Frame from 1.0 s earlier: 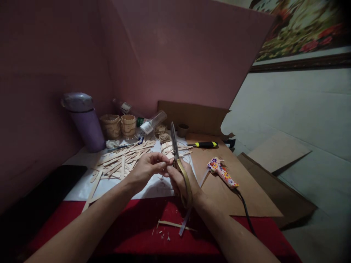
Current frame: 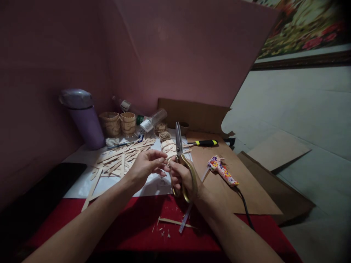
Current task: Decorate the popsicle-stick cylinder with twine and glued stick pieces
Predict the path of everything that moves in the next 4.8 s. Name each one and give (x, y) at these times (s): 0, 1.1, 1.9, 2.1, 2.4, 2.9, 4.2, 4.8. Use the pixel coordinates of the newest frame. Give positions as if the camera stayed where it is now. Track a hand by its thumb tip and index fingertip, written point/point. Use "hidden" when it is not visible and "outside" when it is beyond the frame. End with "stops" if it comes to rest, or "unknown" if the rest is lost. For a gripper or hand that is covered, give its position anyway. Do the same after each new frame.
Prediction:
gold-handled scissors: (180, 158) (190, 153) (187, 155) (188, 152) (191, 153) (190, 153) (173, 170) (185, 165)
short piece of twine: (167, 162) (168, 164) (168, 165) (168, 165) (170, 163) (169, 162) (167, 161) (162, 150)
left hand: (172, 160)/(168, 160) (169, 165)/(165, 168) (173, 165)/(166, 169) (173, 166)/(166, 170) (174, 162)/(167, 169) (172, 161)/(165, 168) (170, 160)/(163, 167) (164, 153)/(155, 159)
right hand: (168, 159)/(170, 164) (170, 159)/(179, 151) (169, 163)/(177, 153) (169, 162)/(177, 153) (172, 160)/(180, 152) (172, 158)/(178, 152) (173, 171)/(170, 162) (171, 167)/(173, 161)

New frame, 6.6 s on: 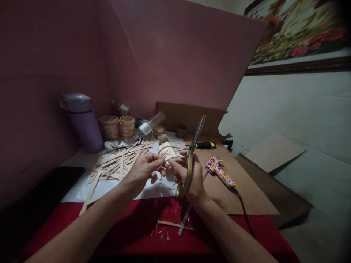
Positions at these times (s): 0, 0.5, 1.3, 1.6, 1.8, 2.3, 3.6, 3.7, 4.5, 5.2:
gold-handled scissors: (191, 153) (190, 154) (188, 155) (188, 156) (189, 155) (191, 153) (163, 168) (163, 168) (160, 170) (169, 163)
short piece of twine: (167, 161) (168, 165) (170, 166) (169, 166) (169, 166) (170, 165) (152, 147) (152, 147) (149, 149) (157, 150)
left hand: (170, 159)/(165, 165) (173, 166)/(169, 171) (175, 168)/(170, 175) (176, 168)/(170, 177) (176, 168)/(170, 178) (176, 167)/(170, 176) (157, 145)/(151, 155) (157, 146)/(151, 155) (154, 150)/(149, 158) (159, 150)/(152, 156)
right hand: (170, 160)/(181, 154) (170, 162)/(181, 154) (170, 161)/(179, 155) (170, 162)/(179, 155) (170, 162)/(180, 154) (171, 160)/(180, 153) (157, 174)/(153, 172) (157, 174)/(153, 172) (144, 179)/(158, 181) (163, 161)/(164, 171)

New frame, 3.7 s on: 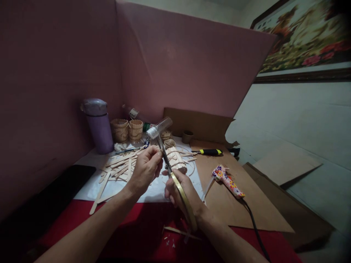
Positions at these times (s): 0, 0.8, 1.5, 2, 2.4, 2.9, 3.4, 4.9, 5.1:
gold-handled scissors: (171, 172) (168, 174) (177, 168) (196, 160) (191, 163) (200, 160) (204, 162) (200, 165) (201, 165)
short piece of twine: (162, 150) (158, 152) (167, 154) (174, 174) (173, 177) (180, 168) stops
left hand: (166, 150)/(160, 159) (163, 154)/(158, 161) (169, 154)/(161, 160) (178, 175)/(173, 181) (174, 180)/(171, 184) (182, 170)/(177, 177) (184, 167)/(180, 171) stops
right hand: (166, 177)/(161, 175) (153, 182)/(165, 185) (172, 165)/(171, 175) (179, 169)/(182, 158) (174, 174)/(178, 162) (182, 165)/(189, 159) (183, 163)/(192, 159) (179, 167)/(189, 162) (179, 167)/(190, 162)

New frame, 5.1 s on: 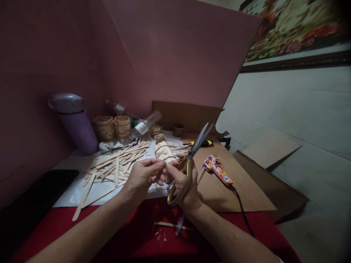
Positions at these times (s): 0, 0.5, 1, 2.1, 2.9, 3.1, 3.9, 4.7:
gold-handled scissors: (189, 158) (176, 159) (156, 170) (155, 171) (155, 173) (156, 174) (154, 178) (154, 180)
short piece of twine: (166, 164) (154, 152) (146, 147) (144, 148) (143, 151) (144, 150) (139, 146) (156, 151)
left hand: (169, 164)/(166, 166) (157, 153)/(152, 158) (147, 147)/(142, 151) (148, 147)/(141, 153) (146, 150)/(142, 153) (147, 150)/(142, 154) (142, 145)/(138, 147) (156, 153)/(155, 155)
right hand: (167, 162)/(178, 156) (169, 158)/(165, 160) (154, 175)/(149, 175) (150, 177)/(149, 180) (141, 183)/(155, 185) (141, 182)/(155, 184) (157, 182)/(157, 181) (159, 158)/(159, 156)

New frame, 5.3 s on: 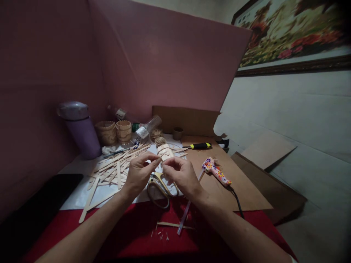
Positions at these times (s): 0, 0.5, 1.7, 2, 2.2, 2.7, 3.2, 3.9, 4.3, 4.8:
left hand: (162, 160)/(162, 162) (162, 158)/(160, 159) (168, 163)/(163, 168) (168, 162)/(163, 167) (167, 162)/(164, 167) (169, 169)/(166, 172) (166, 163)/(162, 164) (165, 163)/(163, 165) (162, 165)/(162, 172) (163, 165)/(166, 167)
right hand: (162, 165)/(163, 167) (160, 160)/(162, 163) (165, 158)/(166, 162) (163, 160)/(164, 162) (163, 159)/(165, 162) (165, 168)/(167, 168) (163, 165)/(165, 168) (162, 161)/(165, 165) (162, 162)/(165, 168) (168, 164)/(169, 170)

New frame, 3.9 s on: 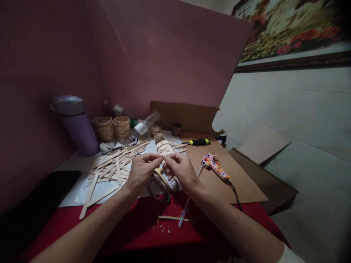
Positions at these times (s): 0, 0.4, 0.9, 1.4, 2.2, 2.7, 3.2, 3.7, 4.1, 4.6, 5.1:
left hand: (166, 158)/(163, 160) (162, 161)/(162, 167) (163, 161)/(166, 162) (168, 166)/(167, 169) (166, 159)/(163, 161) (168, 159)/(163, 160) (167, 160)/(165, 161) (166, 158)/(165, 159) (167, 159)/(164, 164) (166, 156)/(162, 162) (166, 156)/(163, 162)
right hand: (162, 157)/(165, 161) (162, 157)/(165, 163) (168, 160)/(169, 165) (170, 166)/(168, 169) (161, 159)/(164, 164) (161, 161)/(167, 165) (164, 161)/(167, 167) (161, 157)/(166, 164) (163, 163)/(168, 169) (162, 158)/(163, 164) (163, 158)/(164, 165)

